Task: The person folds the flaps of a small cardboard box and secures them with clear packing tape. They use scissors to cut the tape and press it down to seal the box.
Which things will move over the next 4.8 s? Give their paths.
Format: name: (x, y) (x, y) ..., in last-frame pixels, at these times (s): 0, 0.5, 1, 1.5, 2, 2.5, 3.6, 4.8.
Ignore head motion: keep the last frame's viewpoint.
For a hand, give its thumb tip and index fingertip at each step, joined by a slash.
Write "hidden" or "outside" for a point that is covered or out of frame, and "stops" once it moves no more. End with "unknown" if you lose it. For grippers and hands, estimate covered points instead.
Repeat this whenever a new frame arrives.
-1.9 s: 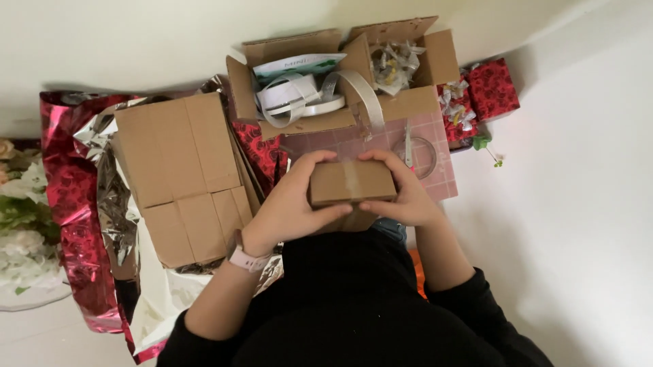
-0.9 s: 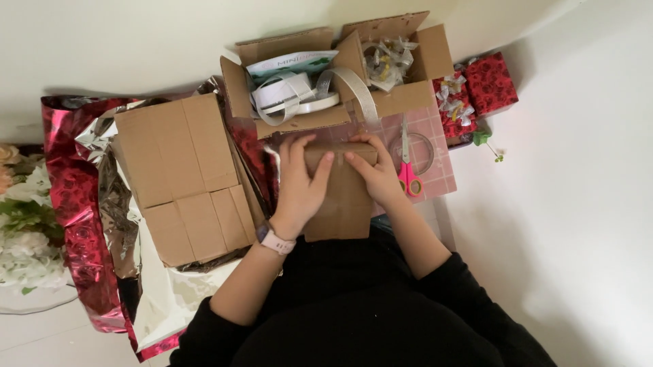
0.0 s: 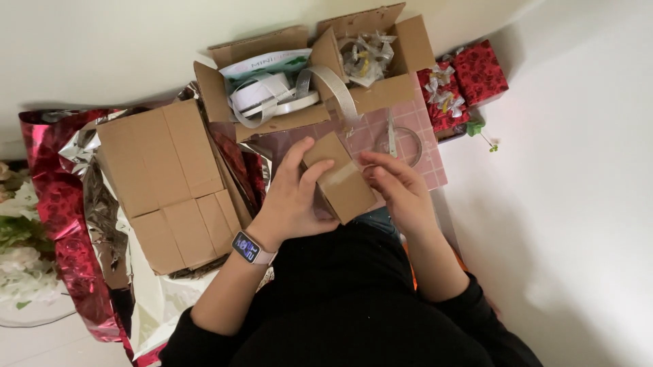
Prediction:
left hand: (335, 215)/(332, 161) (342, 222)/(341, 167) (345, 225)/(346, 166) (351, 227)/(336, 156) (341, 218)/(333, 149) (338, 219)/(339, 148) (339, 220)/(338, 149) (347, 223)/(339, 150)
right hand: (376, 168)/(364, 154) (364, 167)/(366, 169) (378, 163)/(374, 166) (385, 154)/(374, 159) (357, 186)/(366, 158) (351, 175)/(345, 170) (354, 178)/(356, 182) (355, 174)/(376, 169)

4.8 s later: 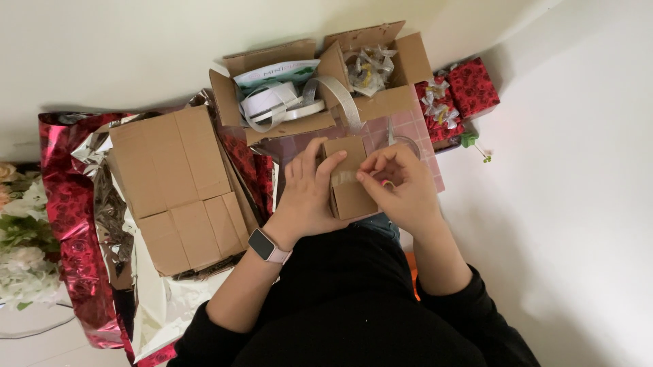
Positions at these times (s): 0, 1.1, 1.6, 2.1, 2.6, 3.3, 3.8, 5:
strip of clear tape: (347, 177) (350, 175) (360, 172) (359, 171) (360, 168) (348, 176) stops
left hand: (350, 223)/(344, 152) (358, 221)/(339, 145) (378, 221)/(330, 140) (373, 221)/(334, 148) (365, 216)/(339, 147) (360, 207)/(348, 144) (359, 209)/(351, 146) (354, 205)/(350, 146)
right hand: (360, 174)/(380, 169) (369, 171)/(396, 156) (384, 167)/(403, 157) (384, 167)/(402, 158) (383, 167)/(399, 159) (365, 174)/(387, 160) (368, 178)/(403, 170) (362, 178)/(360, 166)

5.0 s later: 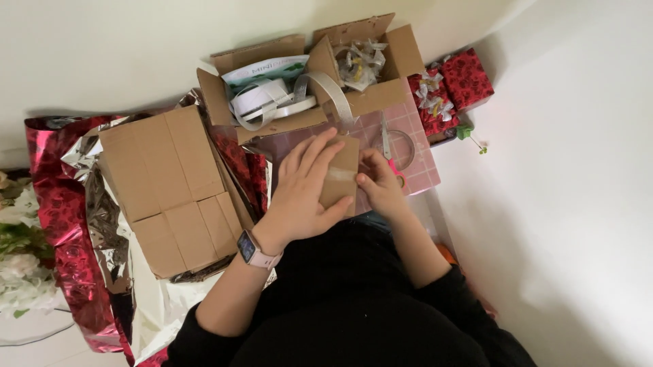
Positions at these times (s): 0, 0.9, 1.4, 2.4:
small brown cardboard box: (337, 175) (321, 172) (326, 177) (318, 170)
strip of clear tape: (342, 174) hidden hidden (319, 170)
left hand: (349, 201)/(343, 143) (335, 204)/(305, 129) (328, 199)/(314, 152) (310, 206)/(302, 164)
right hand: (357, 174)/(355, 162) (334, 244)/(314, 174) (336, 227)/(326, 177) (332, 202)/(345, 158)

